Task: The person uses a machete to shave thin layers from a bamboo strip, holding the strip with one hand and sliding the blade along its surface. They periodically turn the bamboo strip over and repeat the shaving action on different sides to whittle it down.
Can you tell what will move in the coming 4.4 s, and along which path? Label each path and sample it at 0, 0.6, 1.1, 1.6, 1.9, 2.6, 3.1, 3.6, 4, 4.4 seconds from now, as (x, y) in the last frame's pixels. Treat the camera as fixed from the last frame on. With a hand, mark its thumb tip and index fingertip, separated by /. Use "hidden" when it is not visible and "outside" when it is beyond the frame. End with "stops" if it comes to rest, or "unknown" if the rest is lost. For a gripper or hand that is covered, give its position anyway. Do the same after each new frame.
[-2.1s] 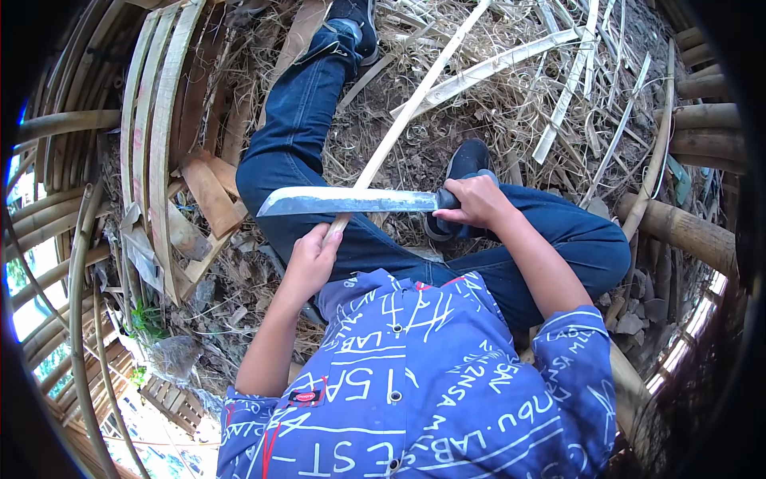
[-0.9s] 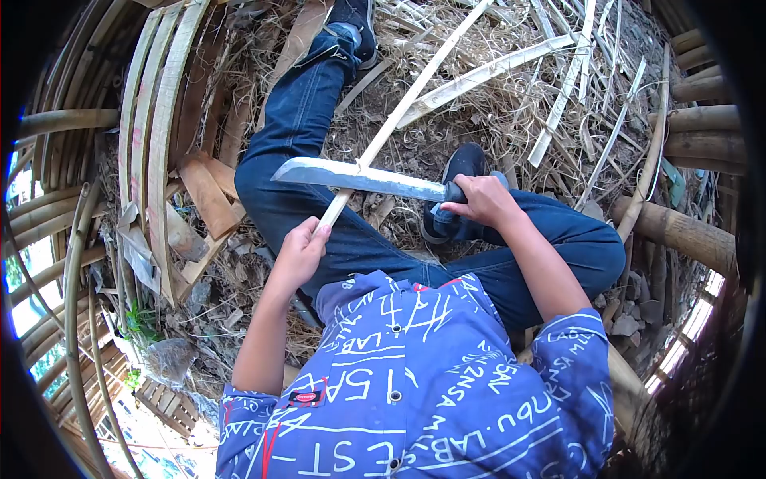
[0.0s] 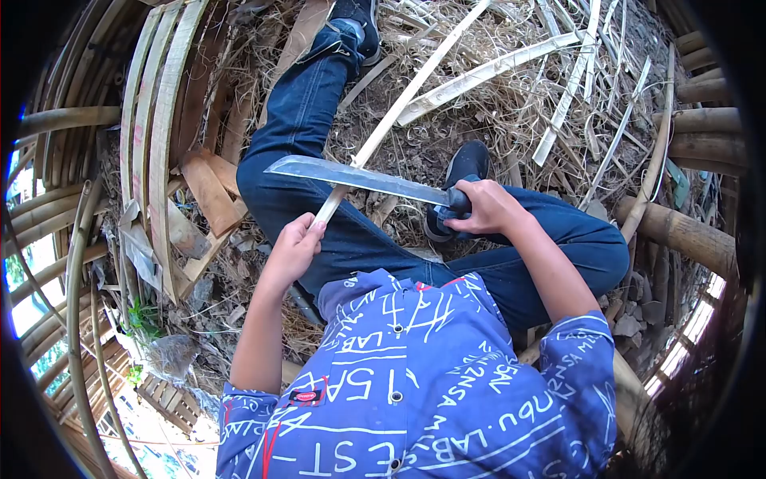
machete with dark handle: (381, 183) (385, 176) (392, 179) (401, 178) (376, 184) (373, 175) (357, 188) (419, 105) (378, 194) (416, 117)
long pale bamboo strip: (390, 119) (401, 122) (406, 118) (406, 116) (415, 121) (409, 125) (421, 124) (418, 136) (411, 129) (414, 131)
left hand: (324, 219)/(321, 235) (338, 221)/(334, 237) (334, 222)/(330, 239) (333, 222)/(329, 239) (349, 220)/(344, 234) (349, 221)/(346, 236) (363, 221)/(360, 236) (359, 239)/(353, 250) (352, 228)/(352, 239) (356, 239)/(355, 252)
right hand: (449, 218)/(463, 195) (445, 195)/(465, 181) (455, 200)/(473, 181) (460, 197)/(480, 179) (433, 204)/(454, 186) (425, 196)/(453, 185) (404, 207)/(438, 198) (457, 140)/(482, 147) (428, 208)/(459, 193) (453, 154)/(478, 167)

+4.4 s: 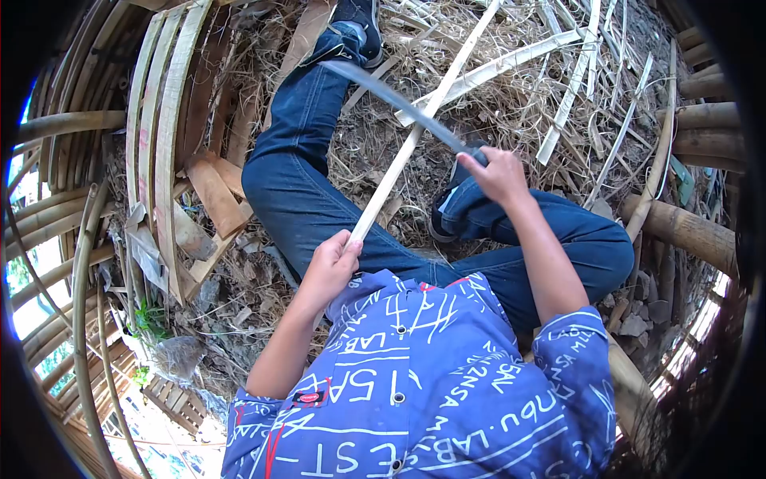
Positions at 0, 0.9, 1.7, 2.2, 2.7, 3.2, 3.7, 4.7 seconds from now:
machete with dark handle: (419, 117) (415, 96) (421, 87) (424, 83) (435, 80) (457, 70) (380, 125) (420, 101)
long pale bamboo strip: (416, 132) (412, 134) (415, 140) (418, 148) (423, 153) (424, 165) (421, 141) (424, 145)
left hand: (360, 240)/(359, 253) (357, 237)/(352, 249) (356, 252)/(350, 266) (352, 270)/(346, 282) (356, 280)/(349, 287) (352, 294)/(345, 298) (348, 257)/(344, 262) (357, 262)/(355, 268)
right hand: (456, 154)/(481, 166) (448, 124)/(475, 131) (456, 116)/(481, 123) (459, 115)/(483, 123) (469, 112)/(494, 121) (484, 102)/(503, 114) (425, 163)/(448, 177) (451, 129)/(479, 135)

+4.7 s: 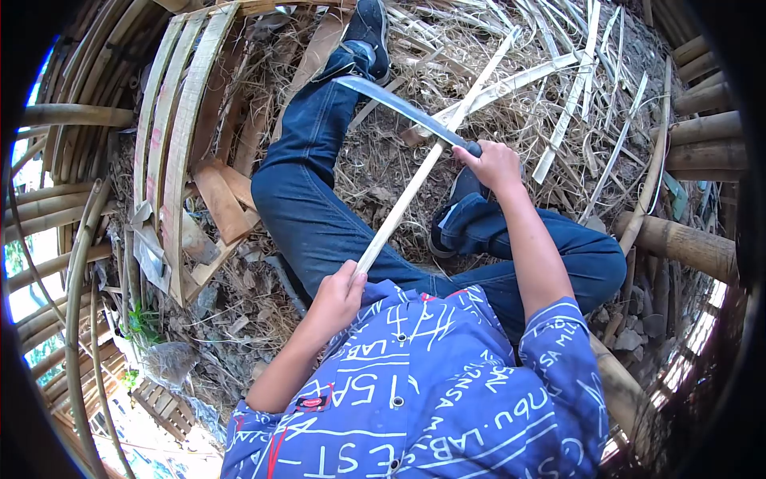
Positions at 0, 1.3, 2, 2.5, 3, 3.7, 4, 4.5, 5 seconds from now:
machete with dark handle: (425, 121) (405, 151) (445, 83) (388, 157) (473, 83) (499, 80) (504, 81) (461, 112) (532, 90)
long pale bamboo strip: (429, 162) (434, 161) (427, 154) (417, 161) (422, 171) (397, 191) (402, 190) (427, 185) (422, 197)
left hand: (362, 270)/(359, 276) (380, 271)/(367, 279) (372, 273)/(364, 282) (369, 276)/(361, 284) (351, 295)/(351, 299) (288, 331)/(283, 332) (291, 332)/(285, 332) (322, 319)/(313, 316) (286, 327)/(281, 328)
right hand: (454, 148)/(479, 155) (433, 178)/(463, 186) (466, 109)/(489, 125) (423, 188)/(454, 193) (486, 102)/(512, 116) (512, 95)/(536, 102) (512, 98)/(535, 105) (479, 133)/(509, 139) (550, 112)/(571, 118)

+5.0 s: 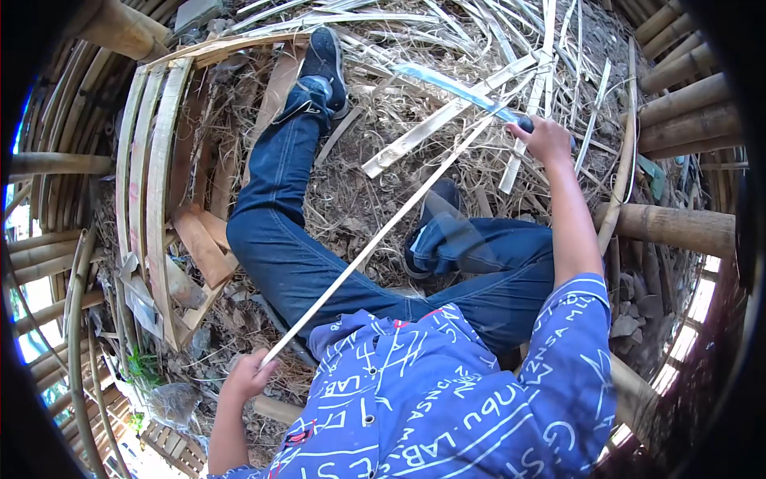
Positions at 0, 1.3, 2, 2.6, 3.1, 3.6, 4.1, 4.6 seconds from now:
machete with dark handle: (487, 103) (482, 107) (475, 134) (475, 122) (447, 155) (493, 127) (503, 129) (497, 127)
long pale bamboo strip: (389, 225) (380, 215) (372, 217) (376, 215) (377, 224) (388, 222) stops
left hand: (275, 363)/(271, 364) (261, 336)/(256, 340) (259, 335)/(255, 342) (264, 333)/(260, 338) (262, 331)/(259, 336) (270, 328)/(266, 334) (278, 327)/(273, 331) (271, 334)/(267, 338)
right hand: (507, 122)/(530, 124) (495, 123)/(504, 157) (489, 148)/(515, 154) (489, 138)/(506, 164) (470, 165)/(498, 165) (503, 143)/(530, 149) (509, 141)/(535, 149) (511, 145)/(537, 155)

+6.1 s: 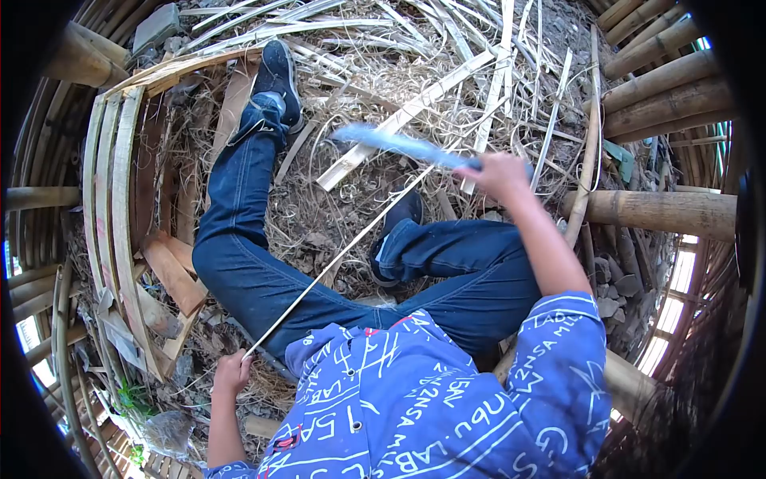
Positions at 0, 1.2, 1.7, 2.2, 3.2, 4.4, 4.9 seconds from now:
machete with dark handle: (431, 154) (468, 127) (479, 141) (491, 132) (475, 144) (503, 124) (474, 158)
long pale bamboo strip: (360, 235) (368, 230) (380, 236) (387, 232) (386, 232) (377, 220) (369, 214)
left hand: (250, 355)/(246, 360) (252, 350)/(248, 352) (250, 351)/(246, 354) (252, 348)/(248, 351) (251, 349)/(246, 351) (257, 346)/(254, 351) (259, 341)/(256, 348)
right hand: (457, 166)/(485, 166) (485, 144)/(507, 167) (500, 157)/(523, 161) (510, 153)/(535, 162) (491, 160)/(520, 160) (520, 148)/(546, 152) (499, 178)/(525, 176)

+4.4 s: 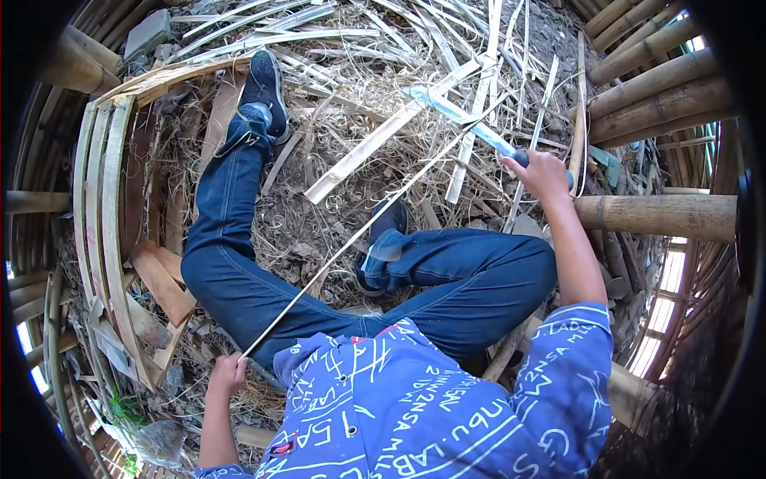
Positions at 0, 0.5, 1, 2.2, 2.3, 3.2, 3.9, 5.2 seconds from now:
machete with dark handle: (487, 134) (458, 168) (491, 136) (463, 155) (438, 163) (394, 169) (385, 166) (254, 219)
long pale bamboo strip: (363, 230) (354, 225) (358, 226) (339, 238) (338, 239) (332, 243) (317, 239) (280, 271)
left hand: (246, 356)/(243, 361) (248, 351)/(245, 358) (246, 352)/(243, 361) (266, 342)/(255, 349) (271, 336)/(256, 345) (264, 333)/(247, 346) (240, 336)/(222, 348) (238, 330)/(223, 338)
right hand: (504, 157)/(530, 161) (482, 188)/(508, 185) (506, 151)/(533, 158) (476, 173)/(500, 182) (458, 185)/(481, 190) (407, 204)/(422, 219) (404, 192)/(428, 202) (301, 293)/(324, 298)

